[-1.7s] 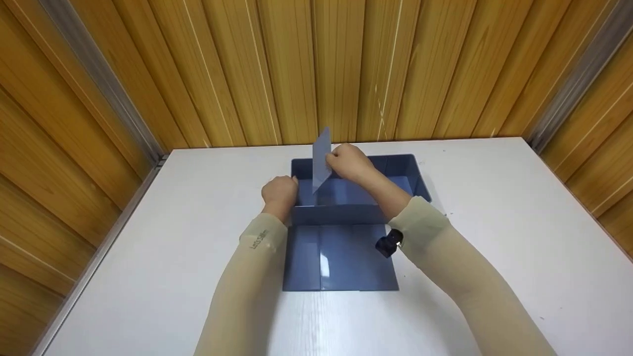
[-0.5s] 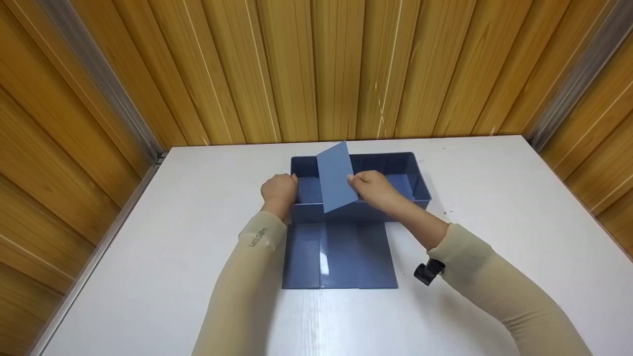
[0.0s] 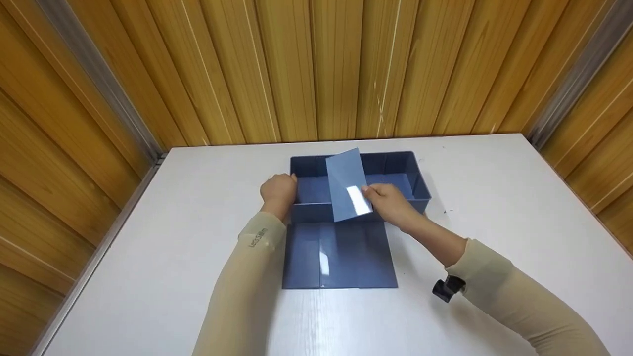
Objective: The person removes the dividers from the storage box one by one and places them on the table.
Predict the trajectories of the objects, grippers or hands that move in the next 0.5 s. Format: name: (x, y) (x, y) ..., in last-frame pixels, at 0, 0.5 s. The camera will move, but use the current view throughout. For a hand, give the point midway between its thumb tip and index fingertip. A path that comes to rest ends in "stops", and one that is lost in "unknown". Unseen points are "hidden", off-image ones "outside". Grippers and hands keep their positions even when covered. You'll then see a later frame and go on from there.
blue plastic divider: (348, 185) (372, 190)
right hand: (374, 198) (400, 209)

